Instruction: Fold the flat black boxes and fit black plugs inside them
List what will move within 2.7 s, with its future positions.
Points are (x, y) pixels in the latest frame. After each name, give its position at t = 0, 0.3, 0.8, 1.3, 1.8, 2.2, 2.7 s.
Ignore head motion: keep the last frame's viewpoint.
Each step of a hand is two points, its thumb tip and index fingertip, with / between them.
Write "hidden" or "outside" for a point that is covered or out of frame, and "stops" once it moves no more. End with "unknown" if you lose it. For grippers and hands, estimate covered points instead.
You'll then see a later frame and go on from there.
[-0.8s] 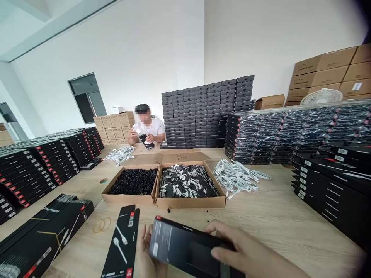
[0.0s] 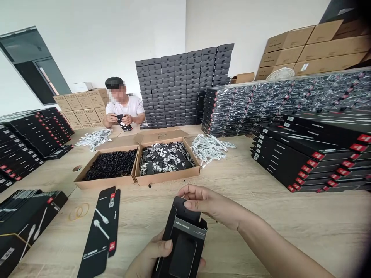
black cable box with window: (182, 243) (175, 240) (175, 243) (189, 251) (169, 229) (174, 230) (177, 233)
small black plug: (150, 186) (150, 186) (150, 186) (150, 186) (167, 184) (188, 181) hidden
left hand: (174, 242)/(195, 233) (168, 225)/(190, 228) (169, 222)/(187, 228) (170, 259)/(190, 250) (155, 207)/(184, 215) (163, 213)/(183, 214) (168, 224)/(177, 207)
right hand: (183, 205)/(178, 198) (180, 206)/(184, 199) (181, 202)/(179, 207) (170, 190)/(164, 192) (163, 183)/(170, 187) (188, 184)/(187, 179) (184, 199)/(186, 190)

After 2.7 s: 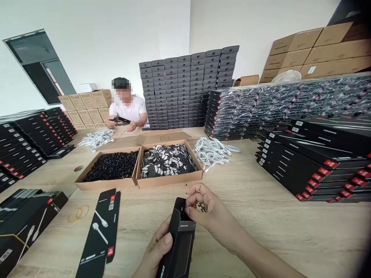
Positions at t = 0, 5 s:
left hand: (169, 232)/(178, 214) (78, 258)/(83, 251)
right hand: (186, 206)/(189, 196) (116, 155)/(118, 155)

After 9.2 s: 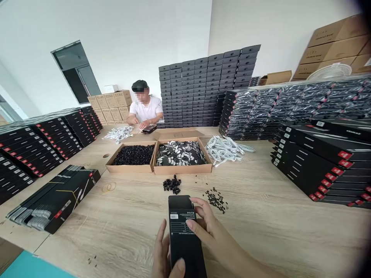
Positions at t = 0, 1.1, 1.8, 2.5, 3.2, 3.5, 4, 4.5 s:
black cable box with window: (185, 238) (193, 250) (198, 254) (200, 264) (198, 266) (195, 268) stops
right hand: (191, 216)/(188, 201) (189, 217)/(197, 231) (193, 223)/(181, 211) unknown

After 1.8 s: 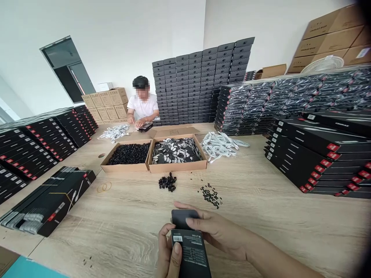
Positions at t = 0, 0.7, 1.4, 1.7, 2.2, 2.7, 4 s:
black cable box with window: (190, 249) (192, 258) (191, 260) (187, 262) (184, 259) (186, 261) hidden
left hand: (176, 239)/(174, 226) (195, 270)/(179, 233) (193, 266)/(172, 232) (194, 263)/(172, 230) (185, 257)/(167, 230) (188, 260)/(170, 230) unknown

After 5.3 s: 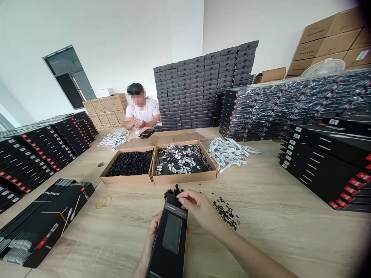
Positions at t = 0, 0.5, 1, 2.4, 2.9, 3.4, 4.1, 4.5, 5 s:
black cable box with window: (170, 239) (163, 243) (156, 248) (158, 251) (161, 252) (160, 255) (166, 262) stops
small black plug: hidden hidden (198, 241) (198, 241) (198, 241) (198, 242) (182, 216) hidden hidden
right hand: (180, 198)/(176, 200) (179, 199)/(179, 207) (183, 204)/(184, 206) (181, 213)/(176, 212) (182, 211)/(181, 218) (200, 242)/(197, 240) (184, 217)/(186, 220) (182, 215)/(188, 219) (181, 214)/(185, 219)

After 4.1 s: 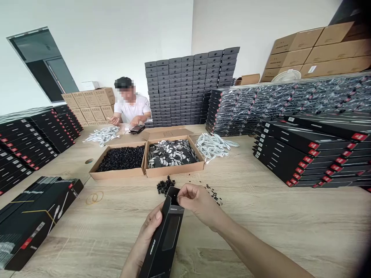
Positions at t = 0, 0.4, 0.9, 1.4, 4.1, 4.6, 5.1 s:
rubber-banded bundle of flat black boxes: (39, 219) (39, 219) (39, 219) (39, 219) (39, 219) (43, 210) (38, 216)
left hand: (162, 208)/(170, 199) (162, 211)/(169, 201) (161, 213)/(166, 203) (153, 205)/(171, 209) (37, 225)/(22, 219) (41, 226)/(17, 218) (20, 223)/(16, 224)
right hand: (178, 199)/(180, 202) (177, 198)/(182, 201) (176, 198)/(180, 201) (171, 193)/(171, 194) unknown

